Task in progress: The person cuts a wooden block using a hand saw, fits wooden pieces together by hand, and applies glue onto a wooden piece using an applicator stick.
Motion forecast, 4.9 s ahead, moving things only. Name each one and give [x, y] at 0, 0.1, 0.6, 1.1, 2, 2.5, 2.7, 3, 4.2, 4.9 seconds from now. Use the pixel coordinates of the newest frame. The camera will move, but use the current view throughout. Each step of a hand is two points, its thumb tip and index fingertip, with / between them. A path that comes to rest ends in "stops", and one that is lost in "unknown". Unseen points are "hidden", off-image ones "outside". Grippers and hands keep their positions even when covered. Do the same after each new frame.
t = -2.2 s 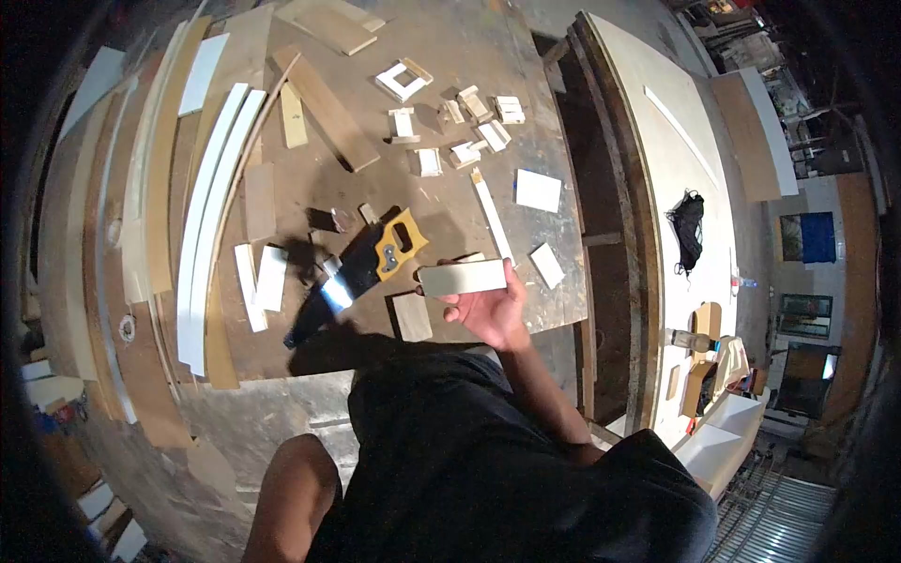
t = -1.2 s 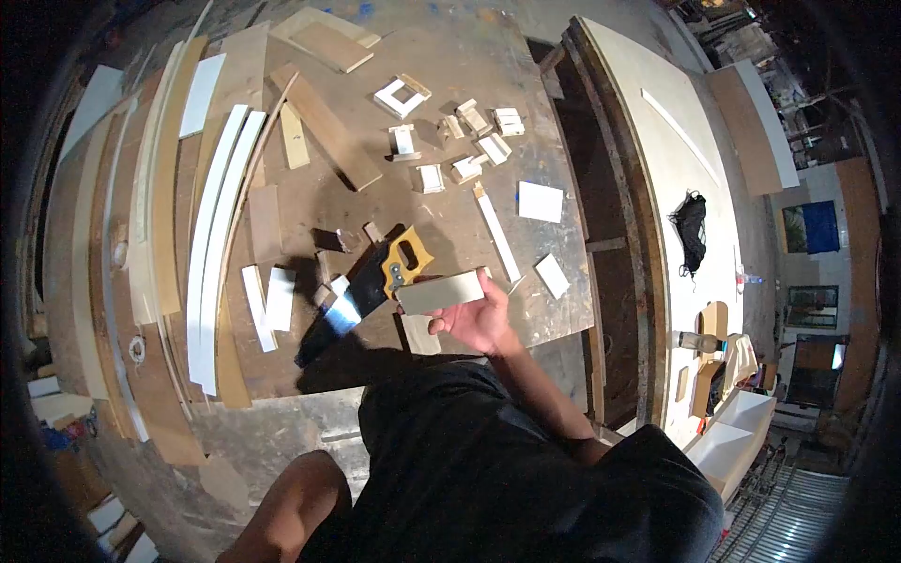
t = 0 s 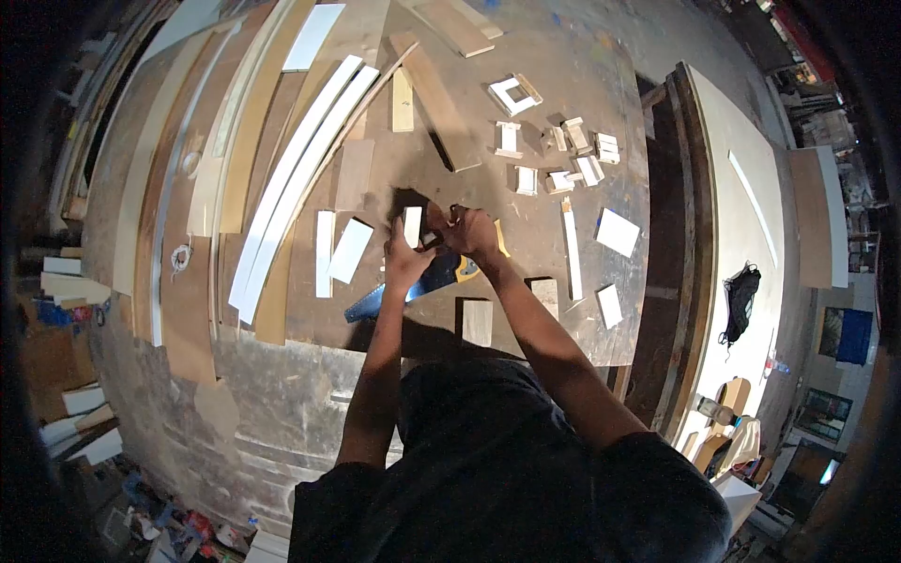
flat rectangular pale wooden piece: [412, 227] [419, 220] [428, 204] [413, 212] [484, 312] [521, 347] [520, 347] [527, 348] [527, 374] [522, 363]
wooden glue applicator stick: hidden hidden hidden [470, 211] [568, 365] [566, 399] [576, 400] [589, 394] [595, 362] [582, 365]
left hand: [438, 245]/[409, 219] [439, 239]/[415, 212] [444, 221]/[431, 200] [437, 220]/[420, 207] [456, 315]/[495, 281] [502, 361]/[532, 317] [508, 360]/[533, 321] [512, 355]/[536, 322] [516, 381]/[514, 390] [505, 374]/[486, 392]
right hand: [439, 222]/[457, 221] [438, 225]/[454, 220] [443, 219]/[450, 215] [481, 207]/[479, 221] [612, 374]/[590, 357] [588, 398]/[592, 384] [599, 400]/[601, 387] [616, 391]/[608, 373] [623, 348]/[614, 341] [603, 370]/[599, 364]

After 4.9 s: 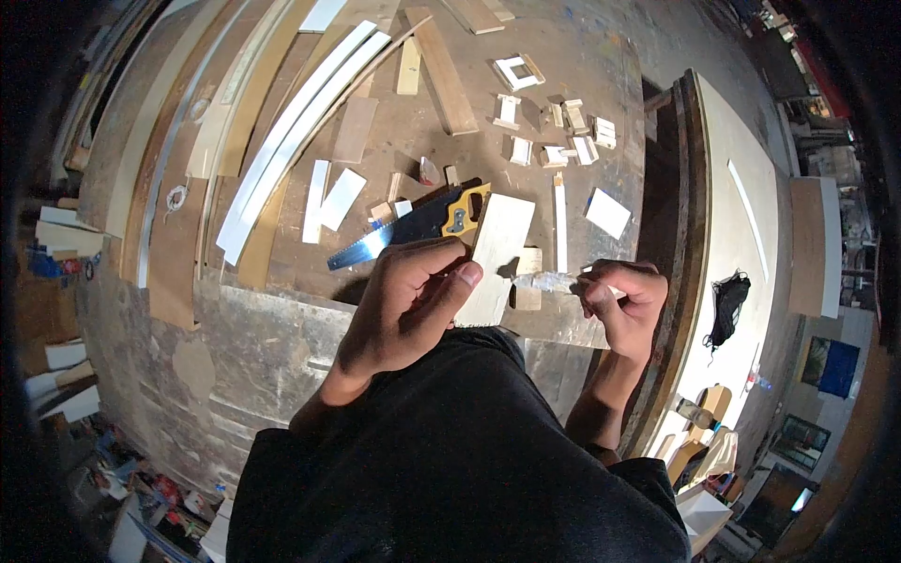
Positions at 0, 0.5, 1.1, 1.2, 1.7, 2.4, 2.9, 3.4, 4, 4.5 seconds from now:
flat rectangular pale wooden piece: [494, 260] [493, 293] [489, 322] [489, 320] [485, 304] [331, 219] [335, 235] [335, 216] stops
wooden glue applicator stick: [559, 284] [579, 282] [568, 293] [572, 297] [563, 296] [502, 218] [443, 167] [437, 164] [431, 162] [440, 161]
left hand: [475, 268]/[454, 292] [479, 300]/[452, 323] [479, 328]/[453, 340] [481, 323]/[465, 330] [469, 302]/[453, 316] [313, 218]/[329, 225] [322, 232]/[336, 252] [322, 210]/[335, 234] [319, 217]/[330, 241] [323, 219]/[334, 240]
right hand: [581, 290]/[577, 287] [603, 291]/[598, 281] [581, 317]/[597, 282] [579, 319]/[600, 284] [572, 316]/[590, 281] [520, 224]/[525, 224] [441, 168]/[449, 170] [427, 161]/[440, 164] [430, 161]/[443, 164] [455, 155]/[456, 165]

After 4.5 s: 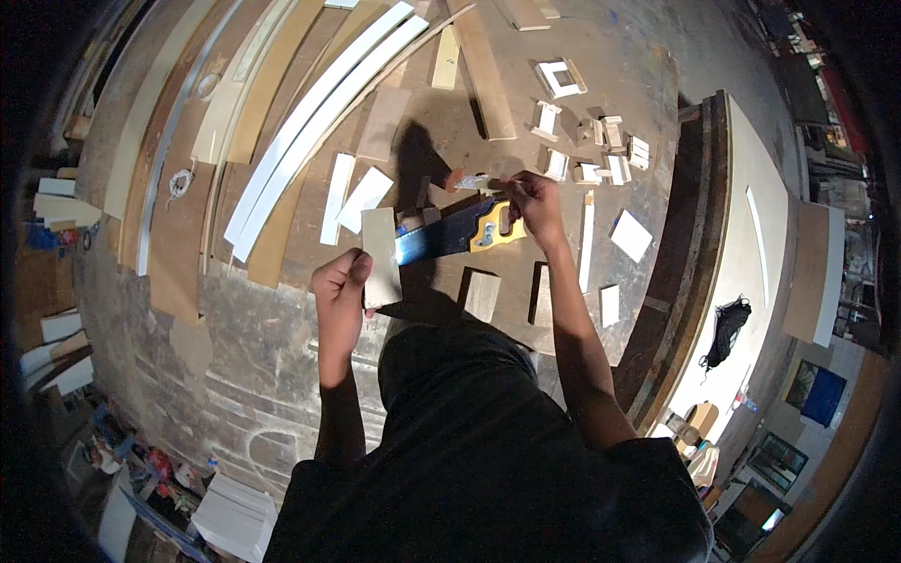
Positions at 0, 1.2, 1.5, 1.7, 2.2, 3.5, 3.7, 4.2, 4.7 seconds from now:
flat rectangular pale wooden piece: [380, 258] [457, 223] [464, 212] [466, 210] [465, 212] [517, 301] [525, 335] [554, 373] [564, 376]
wooden glue applicator stick: [486, 183] [467, 173] hidden hidden hidden [609, 304] [607, 320] [629, 354] [617, 360]
left hand: [364, 255]/[375, 278] [435, 238]/[440, 223] [462, 224]/[461, 206] [462, 227]/[460, 198] [460, 219]/[458, 188] [499, 285]/[500, 309] [502, 322]/[503, 317] [530, 374]/[536, 347] [547, 375]/[548, 357]
right hand: [503, 179]/[502, 189] [469, 168]/[475, 170] [469, 173]/[473, 170] [466, 168]/[475, 168] [467, 167]/[475, 169] [621, 326]/[631, 308] [623, 347]/[637, 330] [636, 398]/[655, 372] [626, 396]/[644, 375]

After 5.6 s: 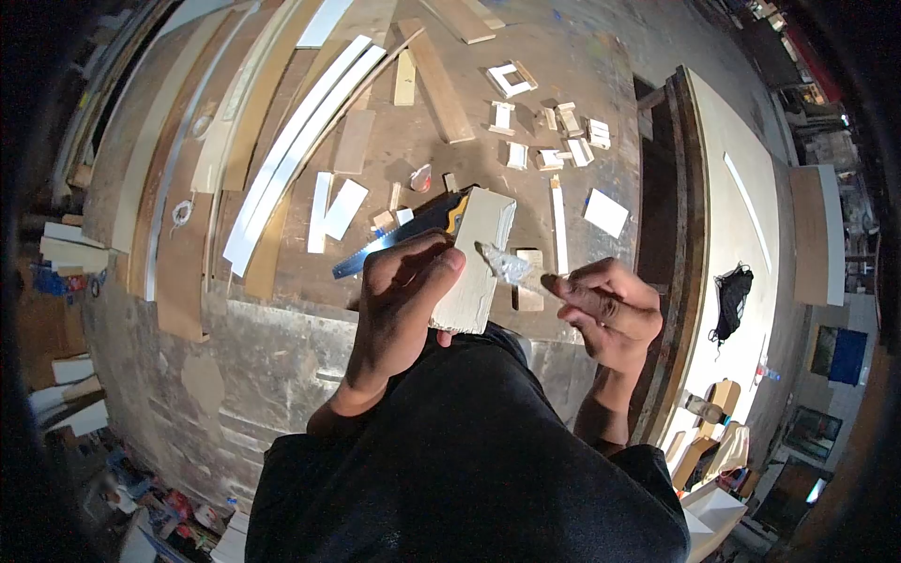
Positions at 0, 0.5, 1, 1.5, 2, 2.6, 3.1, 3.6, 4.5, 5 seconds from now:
flat rectangular pale wooden piece: [474, 260] [473, 260] [473, 257] [463, 255] [499, 270] [523, 273] [527, 278] [500, 286] [494, 284] [491, 276]
wooden glue applicator stick: [527, 276] [524, 273] [526, 288] [517, 324] [540, 297] [556, 287] [574, 273] [593, 283] [545, 310] [545, 325]
left hand: [456, 253]/[466, 262] [457, 250]/[469, 275] [452, 249]/[465, 275] [445, 246]/[460, 269] [477, 278]/[467, 291] [494, 304]/[477, 293] [495, 304]/[485, 287] [484, 288]/[475, 292] [468, 282]/[454, 263] [471, 270]/[466, 266]
right hand: [557, 309]/[563, 285] [550, 309]/[557, 280] [559, 326]/[565, 297] [548, 342]/[551, 322] [576, 286]/[573, 290] [591, 274]/[579, 282] [604, 256]/[598, 273] [624, 309]/[632, 284] [586, 328]/[588, 306] [590, 340]/[589, 315]

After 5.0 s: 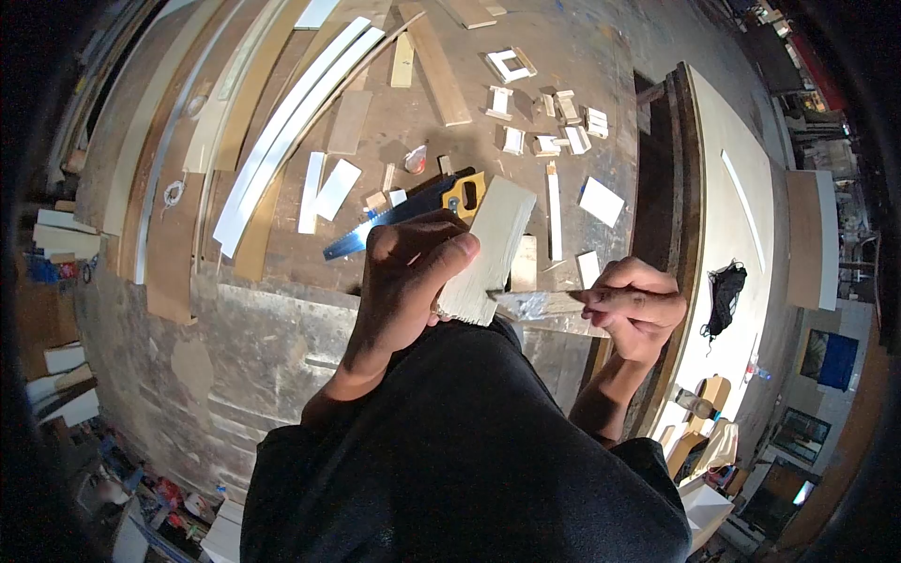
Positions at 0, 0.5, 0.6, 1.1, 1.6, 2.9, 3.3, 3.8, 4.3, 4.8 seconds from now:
flat rectangular pale wooden piece: [487, 251] [481, 234] [480, 233] [479, 242] [468, 242] [469, 223] [465, 230] [461, 225] stops
wooden glue applicator stick: [543, 303] [561, 260] [534, 256] [544, 219] [537, 228] [544, 220] [525, 199] [532, 195] [509, 274] [519, 268]
left hand: [467, 243]/[461, 239] [464, 226]/[469, 243] [464, 227]/[472, 243] [464, 236]/[469, 249] [455, 228]/[464, 249] [455, 211]/[459, 228] [454, 217]/[460, 240] [451, 212]/[456, 234] [452, 220]/[455, 234] [441, 209]/[446, 229]
right hand: [590, 320]/[590, 293] [595, 281]/[592, 266] [574, 282]/[573, 265] [579, 243]/[581, 222] [576, 250]/[576, 229] [579, 245]/[576, 230] [562, 215]/[557, 200] [560, 224]/[558, 205] [556, 281]/[549, 267] [565, 274]/[555, 260]

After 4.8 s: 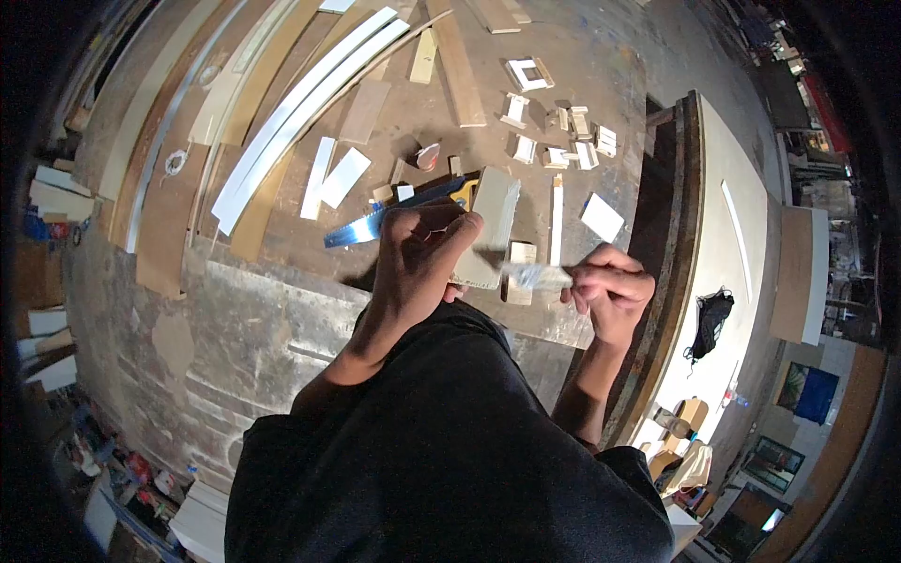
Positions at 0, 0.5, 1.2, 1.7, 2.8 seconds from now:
flat rectangular pale wooden piece: [486, 228] [490, 230] [488, 223] [493, 217] [383, 220]
wooden glue applicator stick: [541, 277] [541, 264] [534, 253] [538, 222] [478, 168]
left hand: [475, 212]/[474, 231] [485, 220]/[482, 236] [480, 219]/[485, 230] [485, 211]/[487, 221] [370, 225]/[378, 234]
right hand: [585, 288]/[576, 273] [585, 281]/[578, 265] [573, 277]/[568, 261] [581, 245]/[576, 233] [495, 175]/[491, 173]

